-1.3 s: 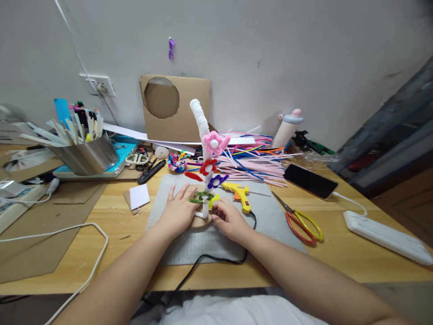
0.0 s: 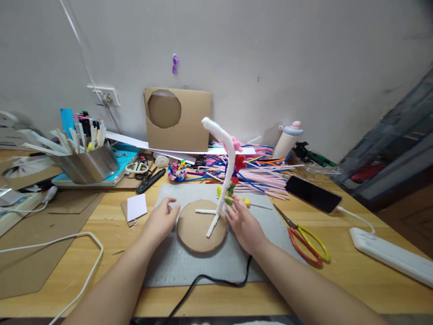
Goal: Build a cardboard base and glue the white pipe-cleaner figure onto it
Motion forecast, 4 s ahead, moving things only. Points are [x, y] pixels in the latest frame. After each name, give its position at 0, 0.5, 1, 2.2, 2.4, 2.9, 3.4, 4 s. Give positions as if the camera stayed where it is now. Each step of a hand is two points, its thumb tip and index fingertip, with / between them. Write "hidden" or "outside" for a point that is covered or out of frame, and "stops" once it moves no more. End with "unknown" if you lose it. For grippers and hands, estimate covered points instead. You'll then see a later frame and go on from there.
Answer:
white pipe-cleaner figure with flowers on round cardboard base: [221, 204] [216, 201] [201, 192] stops
multicolored pipe-cleaner ball: [177, 172] [177, 172] [177, 172] [177, 172] [177, 172] [175, 172] [177, 170] [167, 189]
right hand: [236, 201]/[230, 193] [233, 214]/[229, 209] [211, 201]/[215, 191] [241, 217]/[230, 216] [238, 222]/[230, 225] [236, 227]/[229, 230] [236, 229]/[227, 231] [236, 230]/[226, 233]

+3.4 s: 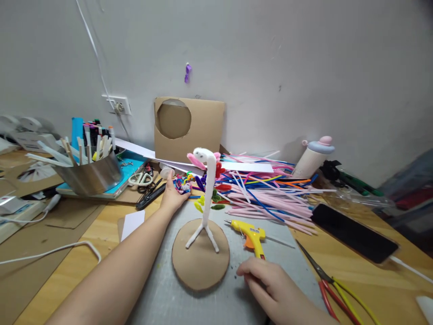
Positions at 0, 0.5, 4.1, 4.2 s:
multicolored pipe-cleaner ball: [181, 185] [166, 215] [177, 198] [178, 197]
left hand: [191, 193]/[172, 172] [161, 213]/[175, 210] [186, 207]/[161, 188] [184, 210]/[157, 191]

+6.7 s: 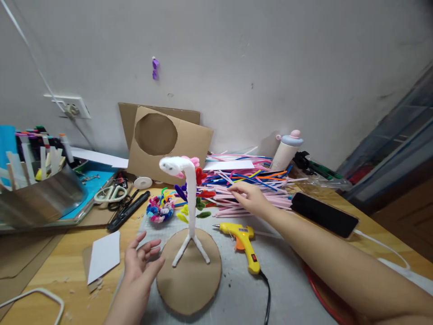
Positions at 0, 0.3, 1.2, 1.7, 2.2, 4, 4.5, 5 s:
cardboard sheet with round hole: [170, 147] [168, 137] [159, 109] [161, 131] [170, 130] [160, 141] stops
long white paper strip: [223, 165] [223, 165] [223, 165] [223, 165] [223, 165] [183, 168] [158, 167] [132, 167]
left hand: [164, 255]/[144, 234] [163, 251]/[143, 234] [162, 254]/[147, 237] [163, 255]/[149, 237] [163, 255]/[149, 237] [166, 254]/[152, 236] [164, 254]/[152, 237] [160, 254]/[148, 235]

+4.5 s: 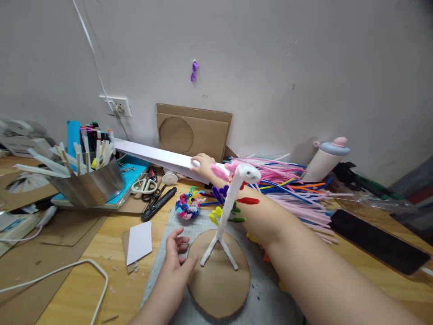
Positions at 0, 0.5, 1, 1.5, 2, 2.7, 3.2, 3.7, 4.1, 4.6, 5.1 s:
long white paper strip: [191, 164] [167, 162] stops
bent pale pink pipe cleaner: hidden hidden hidden [260, 171] [261, 170] [262, 146] [267, 173] stops
left hand: [195, 250]/[181, 231] [192, 248]/[179, 228] [191, 243]/[173, 222] [191, 241]/[176, 222] [194, 245]/[178, 224] [197, 248]/[182, 226] [199, 249]/[184, 227] [211, 273]/[208, 241] outside/[245, 286] [223, 303]/[238, 276] [222, 295]/[236, 273]

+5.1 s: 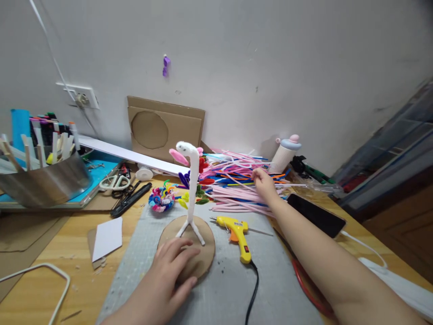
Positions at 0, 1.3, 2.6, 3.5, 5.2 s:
yellow hot glue gun: [237, 229] [237, 229] [237, 229] [242, 272] [45, 248]
dark blue pipe cleaners: hidden [258, 176] hidden outside hidden
left hand: [187, 275]/[201, 254] [186, 282]/[202, 260] [193, 278]/[206, 265] outside/[238, 306] [39, 275]/[26, 287]
right hand: [257, 177]/[248, 174] [240, 167]/[238, 166] unknown

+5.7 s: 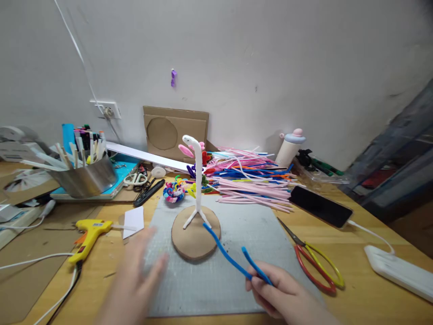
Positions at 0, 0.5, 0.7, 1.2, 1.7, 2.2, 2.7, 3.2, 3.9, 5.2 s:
dark blue pipe cleaners: [256, 276] [235, 258] [215, 251] [207, 240] [207, 244] [208, 245] [208, 245] [208, 247] [206, 260] [203, 256]
light blue pipe cleaner: hidden hidden hidden hidden hidden [254, 189] [250, 189] [272, 141] [215, 264] [207, 258]
short light blue pipe cleaner: hidden hidden hidden hidden hidden hidden hidden [278, 164] [252, 227] [263, 172]
left hand: [161, 250]/[154, 230] [228, 229]/[237, 241] [204, 223]/[207, 236] [207, 223]/[209, 240] [208, 226]/[212, 242] [209, 226]/[213, 243] [210, 226]/[214, 244] [211, 228]/[215, 241] [196, 218]/[200, 237] [208, 226]/[212, 234]
right hand: [246, 277]/[244, 289] [221, 252]/[228, 276] [252, 200]/[248, 207] [257, 195]/[252, 190] [255, 184]/[255, 186] [260, 189]/[252, 190] [251, 190]/[251, 190] [268, 140]/[265, 146] [218, 219]/[216, 239] [264, 176]/[261, 177]

